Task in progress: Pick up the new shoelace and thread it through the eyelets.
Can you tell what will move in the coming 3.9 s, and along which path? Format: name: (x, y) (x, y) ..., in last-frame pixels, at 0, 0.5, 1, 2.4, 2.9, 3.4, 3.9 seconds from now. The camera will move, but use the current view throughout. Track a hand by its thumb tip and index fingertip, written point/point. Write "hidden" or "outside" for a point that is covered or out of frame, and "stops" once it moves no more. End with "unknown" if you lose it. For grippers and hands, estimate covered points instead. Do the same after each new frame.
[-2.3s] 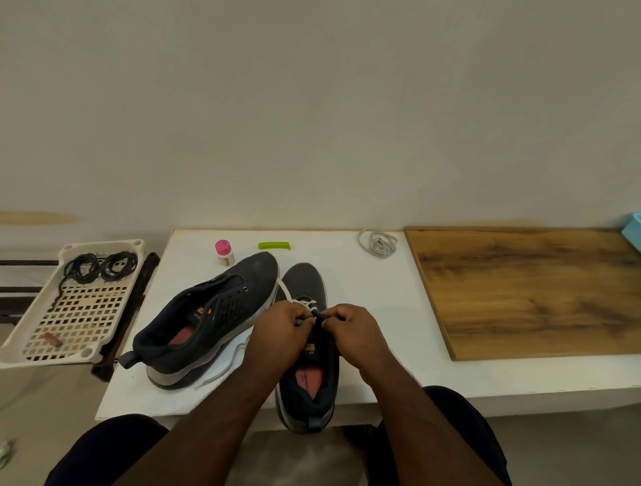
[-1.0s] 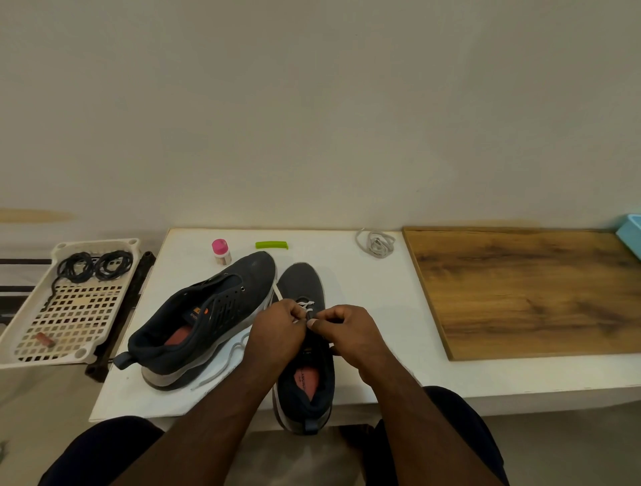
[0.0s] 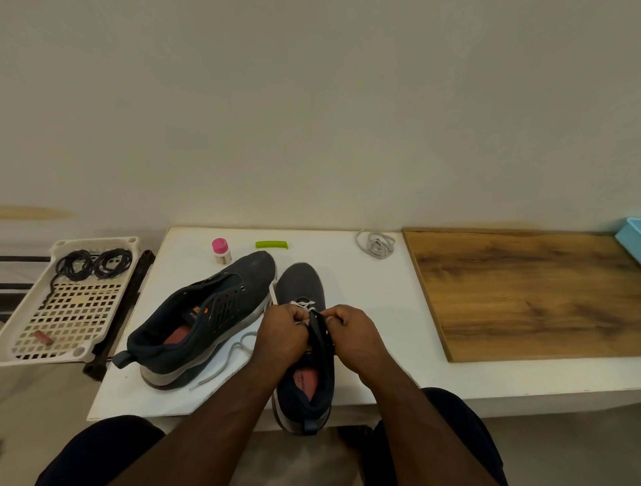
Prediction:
left hand: (301, 321)/(313, 327) (300, 317)/(312, 321) (307, 315)/(314, 312) (304, 342)/(319, 325) stops
right hand: (331, 317)/(317, 320) (327, 315)/(314, 320) (320, 314)/(315, 317) (315, 314)/(310, 309) (317, 318)/(312, 319) (318, 298)/(315, 304) (331, 281)/(327, 290)

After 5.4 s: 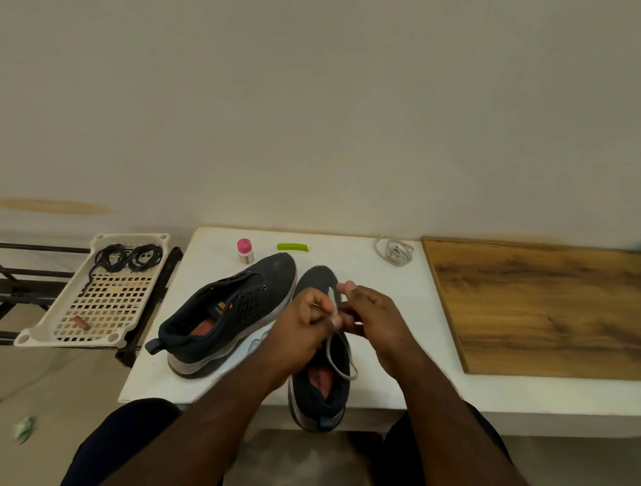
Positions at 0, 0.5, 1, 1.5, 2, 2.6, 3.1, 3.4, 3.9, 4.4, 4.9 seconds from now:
white shoelace: (332, 326) (320, 311) (319, 309) (316, 311) (314, 309) (313, 308) (313, 308) (314, 307) (320, 314) (313, 315) (310, 315)
left hand: (338, 319)/(332, 314) (321, 325)/(311, 317) (319, 330)/(313, 326) (302, 323)/(306, 327) (304, 322)/(308, 326) (297, 319)/(304, 326) (297, 317)/(307, 322) (301, 317)/(306, 320) (303, 317)/(306, 323) (264, 286)/(274, 290) (269, 280)/(277, 288)
right hand: (343, 289)/(331, 297) (360, 284)/(355, 262) (331, 320)/(322, 310) (324, 326)/(320, 320) (318, 324)/(314, 319) (318, 324)/(316, 317) (318, 322)/(319, 317) (320, 322)/(315, 318) (295, 362)/(295, 336) stops

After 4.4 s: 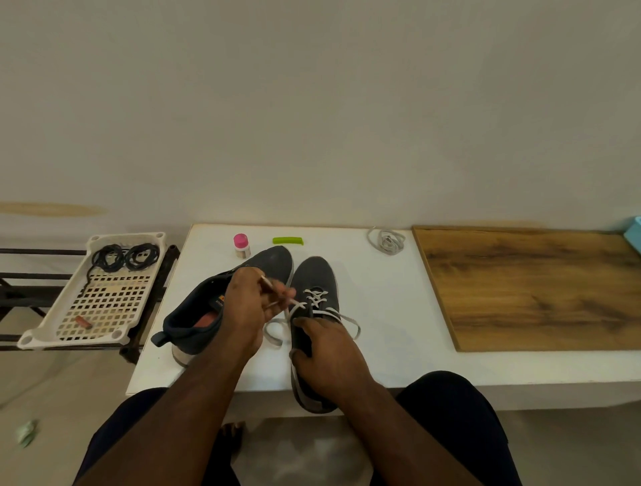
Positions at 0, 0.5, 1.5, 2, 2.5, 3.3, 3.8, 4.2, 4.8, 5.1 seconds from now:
left hand: (263, 276)/(273, 279) (269, 270)/(276, 277) (258, 259)/(261, 275) (266, 333)/(263, 329) (305, 282)/(308, 273) (308, 285)/(318, 281) (322, 313)/(323, 318) (325, 316)/(326, 325) (324, 313)/(327, 320) (324, 314)/(330, 319)
right hand: (294, 348)/(293, 320) (295, 347)/(295, 320) (294, 347)/(294, 317) (295, 343)/(300, 326) (333, 290)/(330, 286) (328, 301)/(327, 292) (336, 317)/(331, 318) (339, 319)/(331, 316) (337, 312)/(330, 314) (338, 313)/(330, 313)

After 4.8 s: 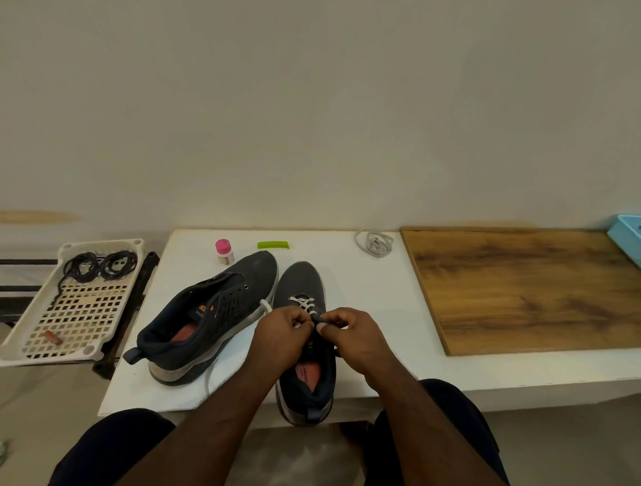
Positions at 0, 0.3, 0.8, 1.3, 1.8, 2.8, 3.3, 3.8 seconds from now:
left hand: (310, 322)/(313, 329) (310, 322)/(316, 328) (309, 322)/(315, 325) (309, 321)/(316, 325) (317, 327)/(317, 316) (320, 333)/(317, 307) (320, 334)/(315, 310) (317, 335)/(313, 314)
right hand: (323, 321)/(315, 322) (324, 321)/(315, 322) (329, 321)/(318, 323) (326, 317)/(316, 319) (326, 315)/(323, 316) (322, 306)/(319, 311) (332, 290)/(324, 292) (327, 295)/(323, 297)

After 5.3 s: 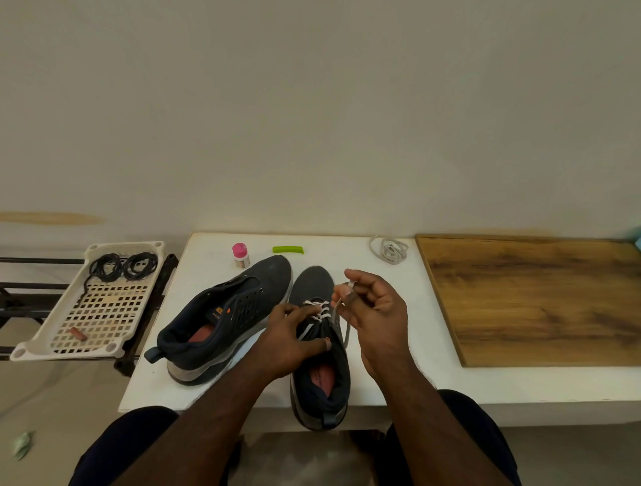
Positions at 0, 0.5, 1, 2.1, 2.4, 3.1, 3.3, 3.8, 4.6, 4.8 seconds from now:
white shoelace: (327, 310) (319, 320) (349, 320) (317, 316) (315, 315) (313, 314) (310, 322) (306, 326) (311, 322) (312, 322)
left hand: (330, 343)/(318, 304) (316, 288)/(328, 298) (354, 338)/(344, 334) (307, 336)/(308, 338) (307, 335)/(308, 337) (290, 307)/(296, 313) (265, 283)/(273, 290) (242, 279)/(248, 287) (253, 360)/(242, 349) (244, 377)/(233, 349)
right hand: (343, 291)/(346, 274) (322, 326)/(317, 319) (355, 286)/(344, 282) (323, 336)/(316, 329) (322, 334)/(318, 329) (311, 336)/(309, 332) (294, 362)/(295, 342) (294, 365)/(290, 338) (324, 336)/(327, 331) (322, 332)/(329, 332)

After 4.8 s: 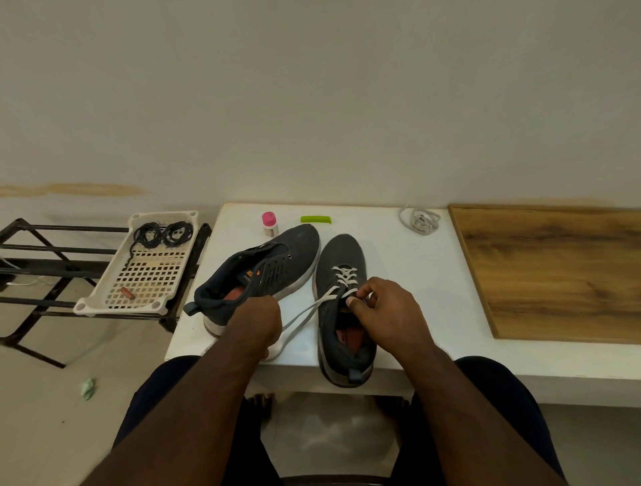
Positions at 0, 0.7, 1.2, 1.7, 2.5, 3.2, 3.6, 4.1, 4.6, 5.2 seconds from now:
white shoelace: (340, 288) (343, 280) (343, 281) (341, 279) (314, 314) (347, 280) (347, 279) (348, 278) (349, 283) (348, 287)
left hand: (275, 337)/(264, 311) (289, 347)/(280, 336) (286, 307)/(282, 297) (327, 283)/(333, 281) (339, 275)/(351, 264) (341, 297)/(346, 297) (352, 299)/(354, 304) (352, 296)/(350, 301) (352, 314)/(337, 291) (346, 322)/(325, 279)
right hand: (350, 296)/(357, 297) (313, 333)/(305, 313) (314, 337)/(313, 328) (351, 269)/(352, 257) (336, 284)/(337, 276) (357, 304)/(355, 301) (358, 303)/(357, 303) (367, 298)/(360, 298) (395, 275)/(386, 272) (396, 265)/(409, 251)

